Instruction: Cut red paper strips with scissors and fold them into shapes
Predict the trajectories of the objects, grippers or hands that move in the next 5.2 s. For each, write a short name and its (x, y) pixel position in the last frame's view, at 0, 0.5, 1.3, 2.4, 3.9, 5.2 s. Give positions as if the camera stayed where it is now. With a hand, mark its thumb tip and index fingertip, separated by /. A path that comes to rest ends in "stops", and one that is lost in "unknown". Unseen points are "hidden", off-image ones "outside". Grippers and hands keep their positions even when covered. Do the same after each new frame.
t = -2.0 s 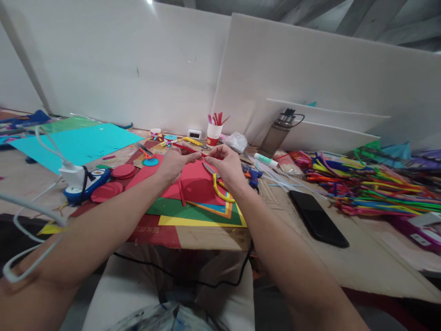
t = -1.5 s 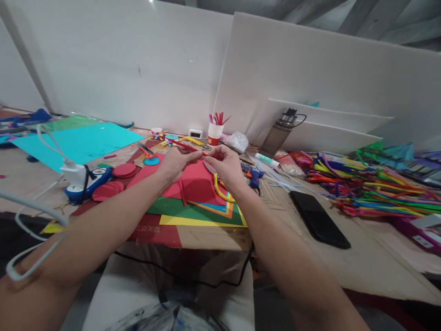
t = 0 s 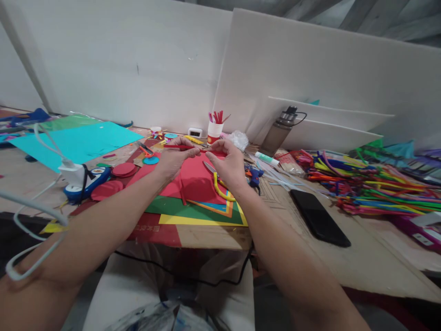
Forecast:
right hand: (207, 152)/(211, 148) (208, 152)/(212, 148) (206, 154)/(209, 151) (202, 157)/(204, 159) (204, 153)/(207, 156) (204, 157)/(207, 160)

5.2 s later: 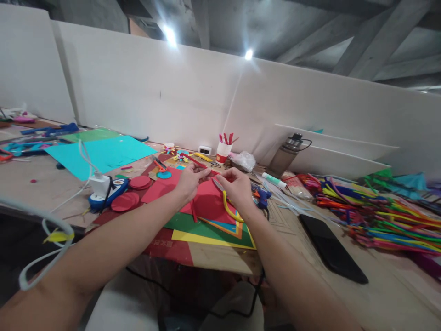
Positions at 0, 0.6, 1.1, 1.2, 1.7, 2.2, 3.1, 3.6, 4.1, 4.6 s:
red paper strip: (200, 165) (205, 162) (204, 166) (204, 166) (198, 159) (199, 160) (199, 163) (195, 162) (192, 161) (190, 165)

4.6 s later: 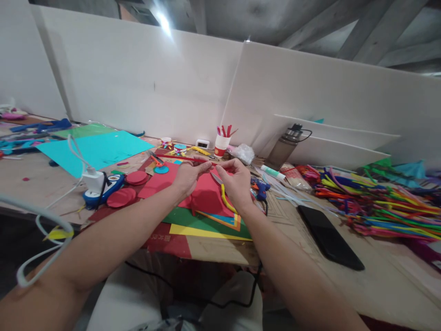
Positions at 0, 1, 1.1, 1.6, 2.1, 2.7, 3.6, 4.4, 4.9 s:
right hand: (218, 165)/(220, 168) (217, 167)/(220, 169) (217, 166)/(220, 169) (219, 165)/(222, 169) (220, 165)/(222, 169) (224, 162)/(227, 167) (216, 166)/(215, 169) (218, 164)/(217, 170) (215, 169)/(216, 178)

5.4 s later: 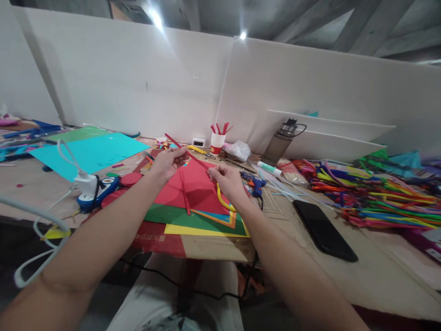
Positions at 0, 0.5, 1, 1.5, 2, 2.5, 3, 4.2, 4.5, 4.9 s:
red paper strip: (187, 152) (186, 155) (198, 144) (204, 170) (191, 148) (188, 149) (192, 149) (188, 152) (203, 147) (197, 145)
left hand: (185, 148)/(184, 149) (170, 141)/(168, 140) (202, 151)/(204, 163) (211, 162)/(207, 168) (212, 163)/(212, 169) (202, 161)/(201, 166) (208, 164)/(207, 169) (159, 140)/(169, 144) (198, 150)/(206, 164) (210, 164)/(213, 169)

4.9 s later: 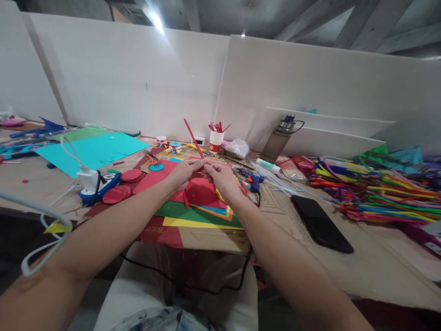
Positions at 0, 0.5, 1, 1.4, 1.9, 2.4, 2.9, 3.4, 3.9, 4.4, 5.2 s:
red paper strip: (194, 141) (183, 150) (195, 143) (190, 142) (190, 142) (184, 152) (193, 147) (182, 148) (188, 146) (181, 156) (190, 144)
left hand: (207, 159)/(210, 165) (174, 139)/(179, 141) (177, 135)/(187, 148) (206, 158)/(205, 163) (206, 159)/(205, 164) (176, 142)/(176, 143) (173, 137)/(181, 150) (197, 152)/(195, 158) (206, 160)/(204, 165) (165, 137)/(166, 139) (204, 158)/(201, 163)
right hand: (204, 165)/(205, 174) (198, 171)/(199, 180) (204, 164)/(204, 173) (203, 166)/(202, 173) (203, 165)/(202, 173) (202, 171)/(201, 177) (205, 166)/(203, 173) (203, 171)/(202, 177) (203, 168)/(202, 177) (198, 174)/(198, 182) (202, 165)/(201, 172)

